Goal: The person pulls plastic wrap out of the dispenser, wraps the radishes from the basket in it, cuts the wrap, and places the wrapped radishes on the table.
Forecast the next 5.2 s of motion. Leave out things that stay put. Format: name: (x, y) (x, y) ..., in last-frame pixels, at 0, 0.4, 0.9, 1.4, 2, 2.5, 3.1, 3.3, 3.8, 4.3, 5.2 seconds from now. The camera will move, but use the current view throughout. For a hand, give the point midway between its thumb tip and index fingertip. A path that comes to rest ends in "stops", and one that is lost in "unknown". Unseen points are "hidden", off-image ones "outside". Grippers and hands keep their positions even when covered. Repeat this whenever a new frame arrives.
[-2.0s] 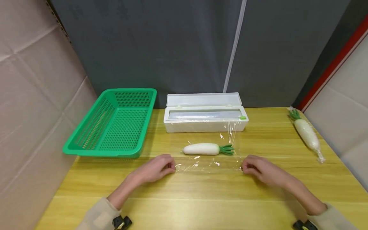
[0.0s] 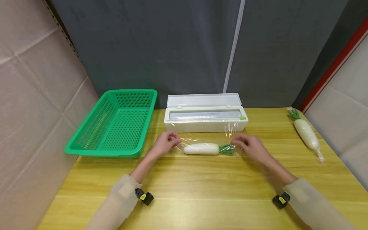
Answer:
left hand: (180, 141) (179, 140) (181, 143) (181, 146) (184, 147) (184, 145) (188, 135) (191, 132) (201, 125) (208, 124) (223, 120)
right hand: (233, 143) (231, 141) (231, 143) (231, 144) (230, 143) (231, 142) (238, 132) (241, 127) (243, 118) (239, 117) (238, 118)

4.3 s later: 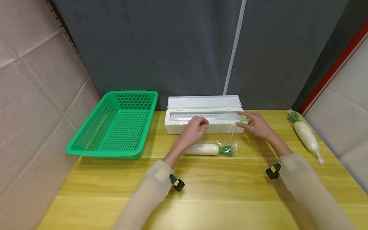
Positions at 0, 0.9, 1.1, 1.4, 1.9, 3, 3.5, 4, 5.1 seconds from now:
green slide cutter: (243, 119) (243, 119) (243, 119) (243, 119) (243, 120) (242, 119) (241, 120) (237, 121) (228, 121)
left hand: (208, 125) (223, 122) (229, 121) (238, 120) (243, 118) (241, 120) (241, 120) (237, 120) (229, 121)

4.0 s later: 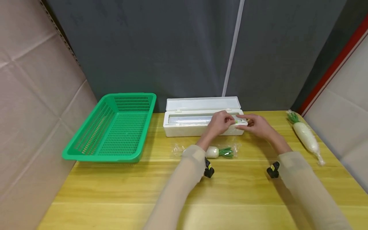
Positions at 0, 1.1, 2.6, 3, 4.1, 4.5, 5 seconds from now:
green slide cutter: (236, 122) (228, 122) (211, 122) (208, 122) (198, 122) (193, 123) (188, 123)
left hand: (236, 122) (228, 122) (211, 122) (208, 123) (197, 122) (192, 123) (187, 123)

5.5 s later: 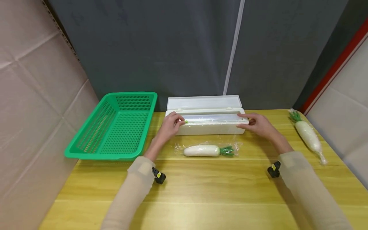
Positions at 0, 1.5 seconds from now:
green slide cutter: (185, 122) (172, 122)
left hand: (184, 122) (169, 121)

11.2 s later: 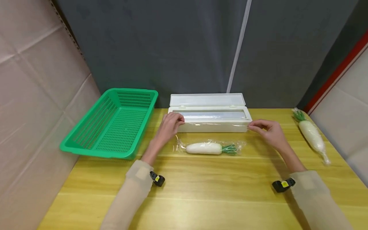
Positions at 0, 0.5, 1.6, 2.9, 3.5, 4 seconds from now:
clear plastic wrap sheet: (210, 139) (210, 141) (211, 147) (211, 151) (210, 146) (210, 146)
left hand: (184, 122) (181, 129) (179, 150) (182, 155) (181, 152) (184, 145)
right hand: (251, 127) (251, 128) (252, 142) (241, 155) (241, 150) (240, 141)

